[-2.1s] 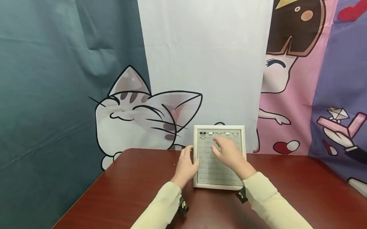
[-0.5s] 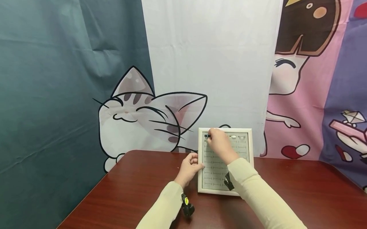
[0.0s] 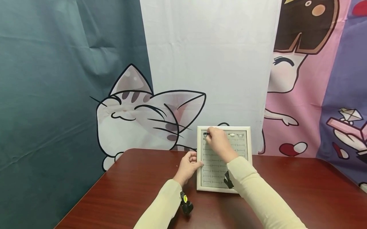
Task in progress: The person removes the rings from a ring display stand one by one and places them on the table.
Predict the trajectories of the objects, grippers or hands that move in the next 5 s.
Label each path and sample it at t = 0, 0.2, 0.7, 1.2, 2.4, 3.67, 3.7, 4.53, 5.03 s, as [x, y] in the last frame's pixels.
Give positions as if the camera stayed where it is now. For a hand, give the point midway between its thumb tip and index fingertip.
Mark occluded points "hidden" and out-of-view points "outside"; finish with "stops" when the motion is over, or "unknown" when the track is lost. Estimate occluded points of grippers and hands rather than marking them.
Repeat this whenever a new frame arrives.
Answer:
black ring: [206, 134] [206, 134] [206, 134] [213, 132] [249, 148] [270, 185] [270, 185] [269, 190] [269, 191]
right hand: [208, 135] [209, 136] [209, 137] [215, 137] [252, 153] [275, 192] [275, 192] [276, 196] [275, 196]

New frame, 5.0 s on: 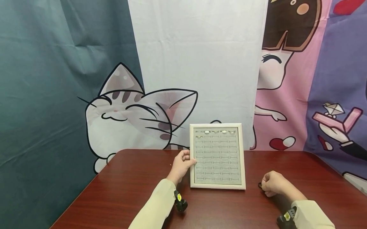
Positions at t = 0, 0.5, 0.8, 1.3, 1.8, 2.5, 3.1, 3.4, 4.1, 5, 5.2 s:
gold ring with white top: [207, 132] [207, 132] [207, 132] [207, 132] [207, 132] [206, 132] [206, 132] [207, 132] [209, 131] [229, 140] [234, 143]

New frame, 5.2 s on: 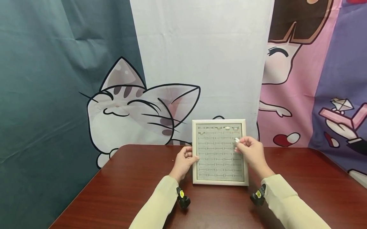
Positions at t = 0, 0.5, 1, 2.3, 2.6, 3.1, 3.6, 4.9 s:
gold ring with white top: [237, 140] [248, 149] [261, 158] [275, 182] stops
right hand: [238, 144] [249, 153] [263, 162] [278, 187] [277, 188] [276, 188] [276, 187] [247, 154]

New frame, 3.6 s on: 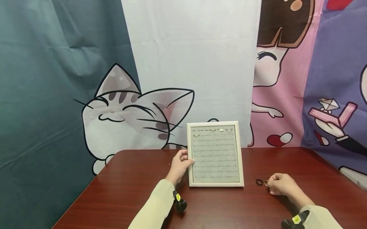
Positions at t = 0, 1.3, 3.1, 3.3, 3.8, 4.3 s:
right hand: [270, 187] [241, 154] [213, 132] stops

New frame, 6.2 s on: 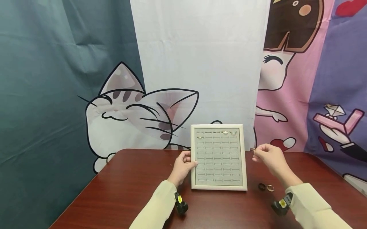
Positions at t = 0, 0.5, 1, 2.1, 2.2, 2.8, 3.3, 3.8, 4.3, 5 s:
thin gold ring: [252, 149] [263, 164] [267, 176] [268, 195] stops
right hand: [256, 154] [265, 168] [268, 181] [271, 199] [271, 200] unknown

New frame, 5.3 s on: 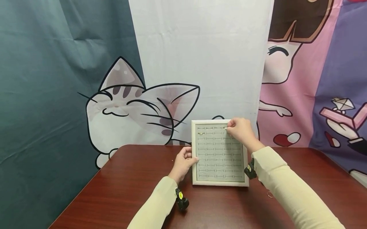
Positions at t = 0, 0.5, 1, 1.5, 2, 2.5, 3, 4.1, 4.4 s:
ring with white ornament: [226, 128] [226, 129] [226, 129] [226, 129] [227, 129] [231, 129] [242, 133] [275, 165] [276, 173]
right hand: [229, 129] [229, 130] [229, 131] [229, 131] [230, 132] [233, 133] [243, 137] [276, 169] [278, 177]

